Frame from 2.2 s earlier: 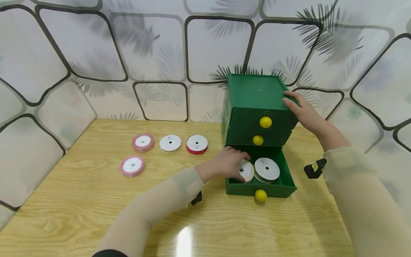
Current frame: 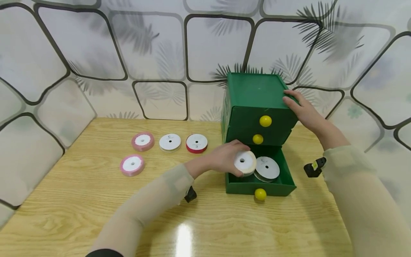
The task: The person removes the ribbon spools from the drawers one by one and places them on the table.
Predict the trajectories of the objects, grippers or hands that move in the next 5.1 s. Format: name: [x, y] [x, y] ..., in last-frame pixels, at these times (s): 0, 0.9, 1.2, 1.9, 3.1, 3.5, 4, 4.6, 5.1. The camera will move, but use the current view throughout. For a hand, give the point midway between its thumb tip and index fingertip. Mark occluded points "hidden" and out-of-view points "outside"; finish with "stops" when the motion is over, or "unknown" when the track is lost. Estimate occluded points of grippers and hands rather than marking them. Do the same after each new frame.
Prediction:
cream ribbon spool: [244, 163] [233, 158] [225, 157] [199, 158] [165, 163] stops
left hand: [247, 162] [237, 158] [228, 157] [204, 158] [169, 162] [168, 163] [171, 159] [210, 154] [246, 157]

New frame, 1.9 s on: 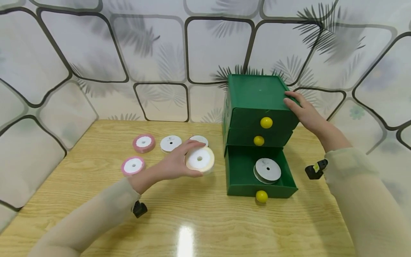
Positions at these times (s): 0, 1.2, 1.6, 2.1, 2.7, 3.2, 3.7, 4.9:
cream ribbon spool: [200, 160] [166, 164] stops
left hand: [204, 160] [170, 163] [169, 165] [172, 160] [211, 156] [247, 159] [266, 166] [270, 169]

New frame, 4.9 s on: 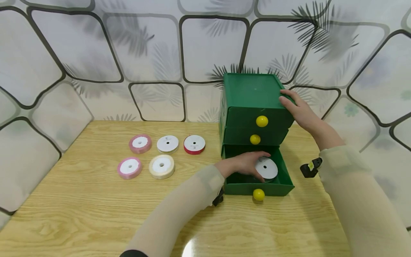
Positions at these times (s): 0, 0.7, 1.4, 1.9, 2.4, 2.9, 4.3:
white ribbon spool: [265, 168] [267, 168] [265, 166] [250, 163] [224, 160] [203, 162] [193, 164]
left hand: [267, 167] [267, 167] [266, 165] [251, 162] [225, 160] [204, 161] [194, 163]

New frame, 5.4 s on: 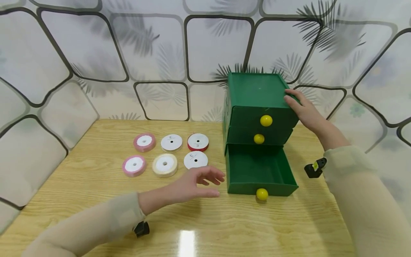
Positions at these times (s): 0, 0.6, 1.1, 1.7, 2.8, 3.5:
green drawer with yellow knob: [260, 173] [260, 173] [260, 173] [261, 173] [260, 171] [257, 156]
left hand: [222, 184] [243, 205] [256, 205] [266, 203] [265, 195] [262, 171]

